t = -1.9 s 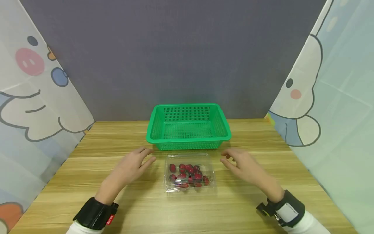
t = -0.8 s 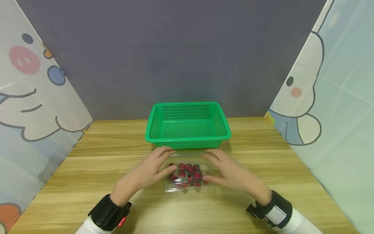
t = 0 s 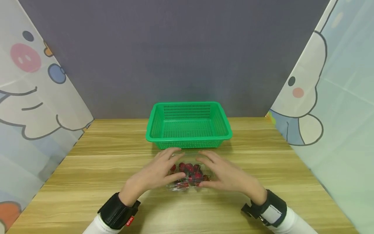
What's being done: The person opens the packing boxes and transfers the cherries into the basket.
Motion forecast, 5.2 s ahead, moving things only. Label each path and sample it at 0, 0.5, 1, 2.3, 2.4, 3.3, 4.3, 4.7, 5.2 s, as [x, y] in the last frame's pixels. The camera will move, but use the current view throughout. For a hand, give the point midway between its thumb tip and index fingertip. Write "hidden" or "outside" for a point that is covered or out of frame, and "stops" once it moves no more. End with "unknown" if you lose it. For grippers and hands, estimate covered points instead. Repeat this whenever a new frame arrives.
left hand: [184, 167] [185, 170] [185, 176] [183, 174] [183, 174] [183, 173] stops
right hand: [197, 175] [197, 180] [197, 180] [199, 172] [199, 171] [204, 171] [205, 170] stops

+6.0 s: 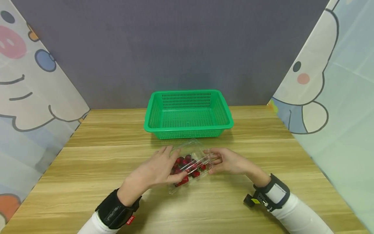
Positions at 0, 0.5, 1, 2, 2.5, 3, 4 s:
clear plastic clamshell box: [188, 165] [186, 167] [185, 167] [182, 168] [182, 168] [181, 169] [180, 171]
left hand: [182, 163] [182, 162] [179, 159] [178, 149] [175, 143] [178, 147] [168, 142]

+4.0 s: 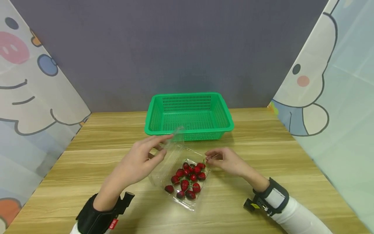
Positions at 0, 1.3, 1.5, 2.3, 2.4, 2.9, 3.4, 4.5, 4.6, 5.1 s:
left hand: [169, 145] [142, 156] [139, 160] [132, 168] [133, 168] [138, 173] [139, 172] [143, 172] [144, 172] [154, 170]
right hand: [207, 162] [208, 159] [208, 158] [208, 156] [208, 155] [207, 152] [205, 151] [200, 156] [200, 156] [198, 158]

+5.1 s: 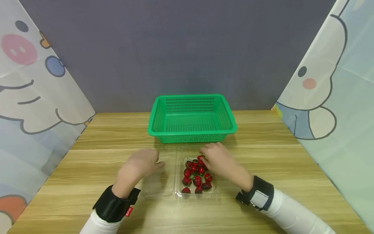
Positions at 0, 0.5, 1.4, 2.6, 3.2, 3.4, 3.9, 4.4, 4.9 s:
pair of red cherries: [204, 162] [203, 163] [199, 161] [209, 153] [214, 143] [216, 139] [216, 131] [218, 126] [218, 124]
left hand: [156, 170] [168, 162] [176, 157] [184, 164] [187, 169] [188, 170] [191, 167] [194, 168] [195, 169]
right hand: [200, 159] [199, 160] [196, 153] [206, 146] [212, 135] [215, 131] [214, 121] [215, 117] [216, 114]

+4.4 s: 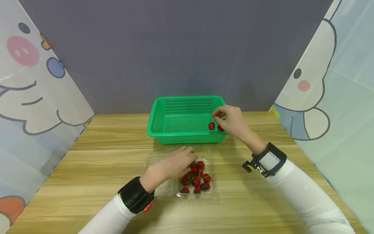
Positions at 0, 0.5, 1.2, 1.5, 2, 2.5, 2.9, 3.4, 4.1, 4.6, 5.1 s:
pair of red cherries: [216, 127] [217, 124] [220, 120] [220, 121] [220, 120] [212, 132] stops
right hand: [213, 117] [214, 115] [217, 111] [217, 112] [217, 112] [218, 115] [217, 116] [217, 117] [218, 120] [217, 122] [214, 125]

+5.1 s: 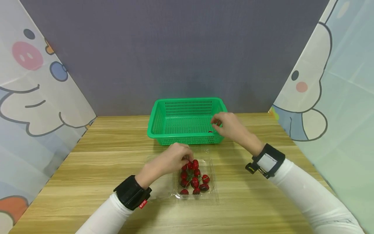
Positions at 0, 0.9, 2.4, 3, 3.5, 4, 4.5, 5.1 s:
pair of red cherries: [192, 164] [190, 153] [187, 139] [183, 134] [179, 130] [175, 128] [172, 129] [172, 131]
left hand: [189, 164] [186, 153] [181, 140] [178, 134] [173, 130] [170, 128] stops
right hand: [213, 126] [205, 142] [188, 181] [189, 187] [190, 187] [187, 185] [187, 188] [188, 188]

